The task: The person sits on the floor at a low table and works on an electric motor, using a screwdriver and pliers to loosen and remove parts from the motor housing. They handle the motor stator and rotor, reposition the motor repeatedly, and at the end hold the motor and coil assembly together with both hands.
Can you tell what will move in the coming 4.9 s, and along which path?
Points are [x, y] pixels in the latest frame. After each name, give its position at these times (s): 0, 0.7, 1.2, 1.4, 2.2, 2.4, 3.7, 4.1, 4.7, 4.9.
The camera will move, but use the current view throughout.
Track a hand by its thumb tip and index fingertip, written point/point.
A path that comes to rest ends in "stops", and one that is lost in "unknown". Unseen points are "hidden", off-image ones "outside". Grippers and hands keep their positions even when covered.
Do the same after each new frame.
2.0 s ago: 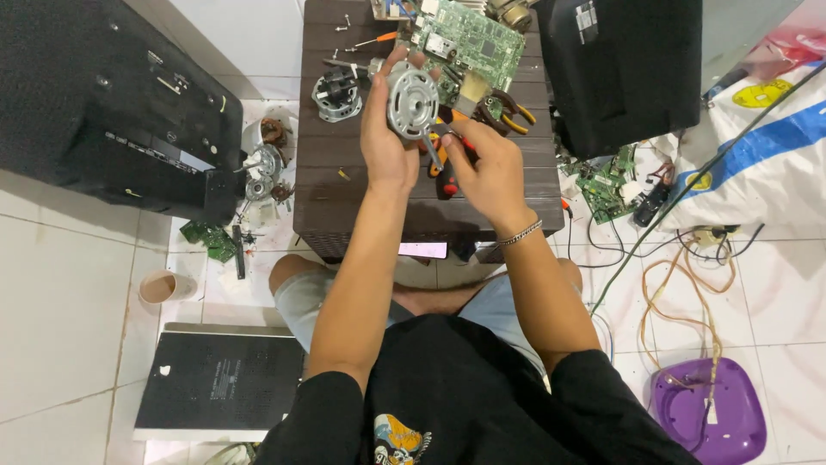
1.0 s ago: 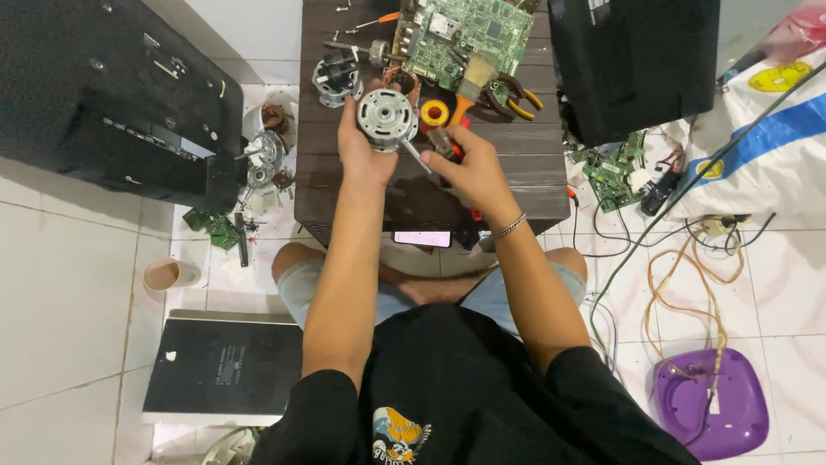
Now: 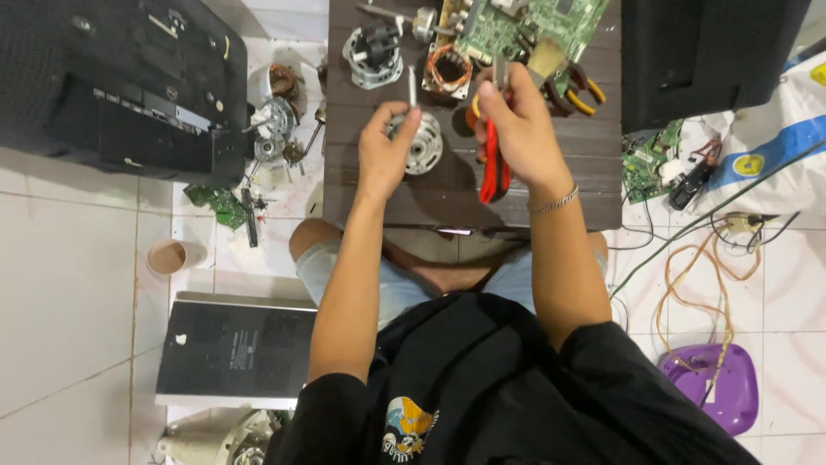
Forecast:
silver motor end housing with rod: [419, 143] [417, 135] stops
red utility knife: [493, 145] [455, 191] [443, 191] [440, 188] stops
left hand: [416, 118]/[413, 114] [397, 115]/[403, 104] [396, 115]/[401, 107] [392, 112]/[400, 106] [389, 110]/[397, 103] [388, 110]/[397, 103] [393, 111]/[399, 103] stops
right hand: [484, 86]/[480, 82] [436, 141]/[441, 129] [434, 136]/[439, 129] [430, 134]/[436, 126] [429, 131]/[431, 125] [426, 131]/[430, 124] [428, 132]/[429, 124] [429, 130]/[429, 124] [430, 130]/[436, 130] [431, 134]/[437, 131]

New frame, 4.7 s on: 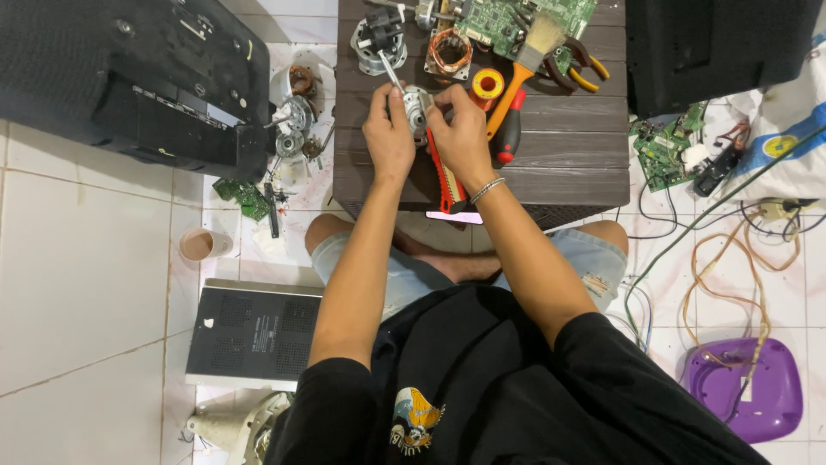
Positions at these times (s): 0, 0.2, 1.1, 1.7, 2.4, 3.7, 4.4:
silver motor end housing with rod: [416, 111] [415, 113] [418, 113] [420, 112] [424, 114] [426, 130] [426, 126]
red utility knife: [440, 163] [442, 162] [448, 170] [452, 172] [458, 174] [541, 143] [539, 148]
left hand: [397, 95]/[402, 88] [395, 96]/[401, 89] [396, 96]/[400, 86] [409, 97]/[408, 87] [418, 97]/[417, 99] [431, 114]/[418, 101] [423, 104]/[415, 93]
right hand: [431, 108]/[437, 108] [432, 111]/[437, 109] [438, 122]/[444, 120] [441, 122]/[447, 119] [444, 113]/[449, 110] [556, 94]/[563, 85] [528, 133]/[548, 101]

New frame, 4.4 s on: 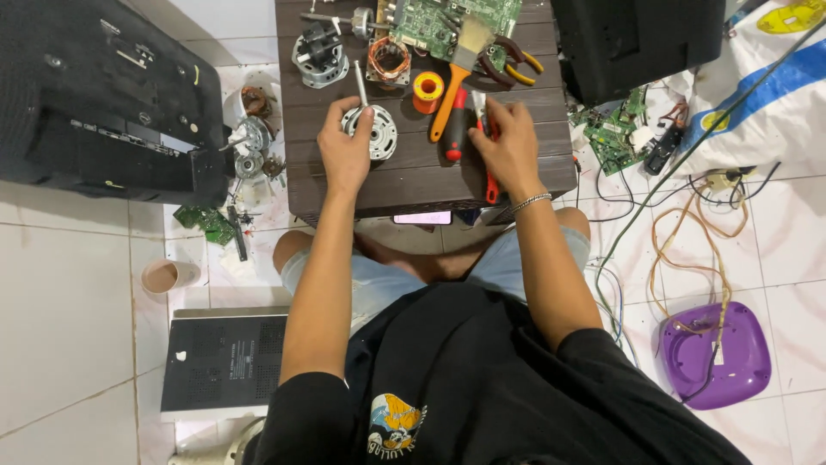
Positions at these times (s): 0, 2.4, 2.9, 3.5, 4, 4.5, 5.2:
red utility knife: [488, 147] [499, 130] stops

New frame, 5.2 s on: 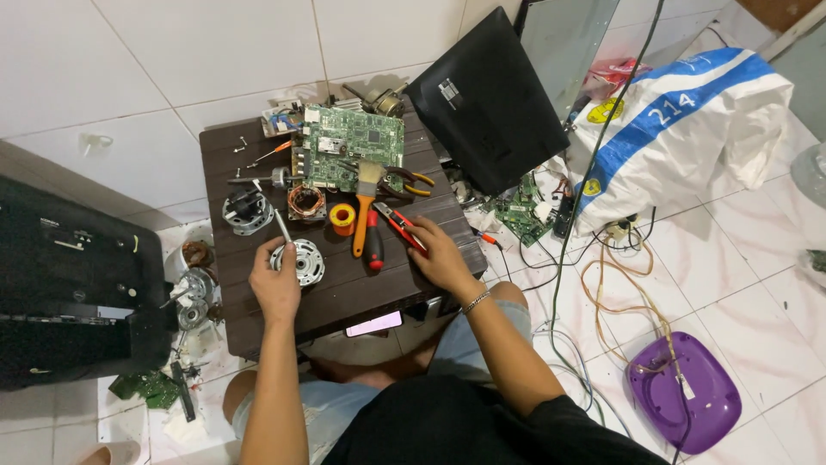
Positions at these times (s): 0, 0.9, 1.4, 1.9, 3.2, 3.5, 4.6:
red utility knife: [404, 230] [404, 226] [404, 224] [412, 216] [408, 216] stops

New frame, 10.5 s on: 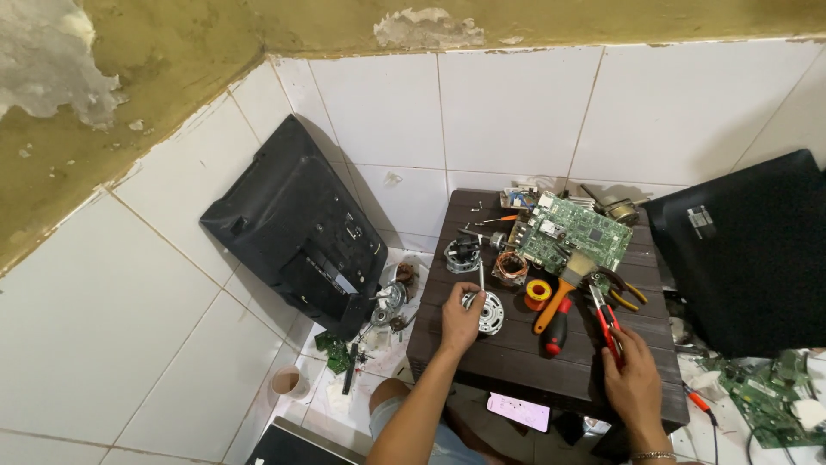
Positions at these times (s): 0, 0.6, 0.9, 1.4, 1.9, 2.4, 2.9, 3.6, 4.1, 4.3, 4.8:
silver motor end housing with rod: [487, 313] [485, 302] [507, 281] [511, 264] [507, 267] [530, 289] [518, 272] [511, 276] [531, 271] hidden hidden
red utility knife: [605, 322] [621, 321] [604, 322] [570, 291] [568, 288] [579, 290] [570, 307] [579, 301] [604, 284] [627, 285] [554, 280]
left hand: [481, 296]/[477, 293] [478, 289]/[472, 277] [486, 260]/[484, 261] [499, 247]/[484, 238] [502, 253]/[482, 240] [539, 291]/[513, 249] [556, 288]/[492, 251] [547, 294]/[492, 233] [549, 289]/[523, 233] [537, 277]/[549, 235] [559, 298]/[573, 274]
right hand: [606, 353]/[614, 332] [612, 350]/[639, 316] [584, 334]/[603, 308] [565, 303]/[564, 275] [568, 302]/[570, 277] [577, 293]/[576, 265] [573, 302]/[571, 287] [569, 297]/[557, 277] [587, 282]/[580, 258] [600, 282]/[612, 267] [539, 279]/[541, 271]

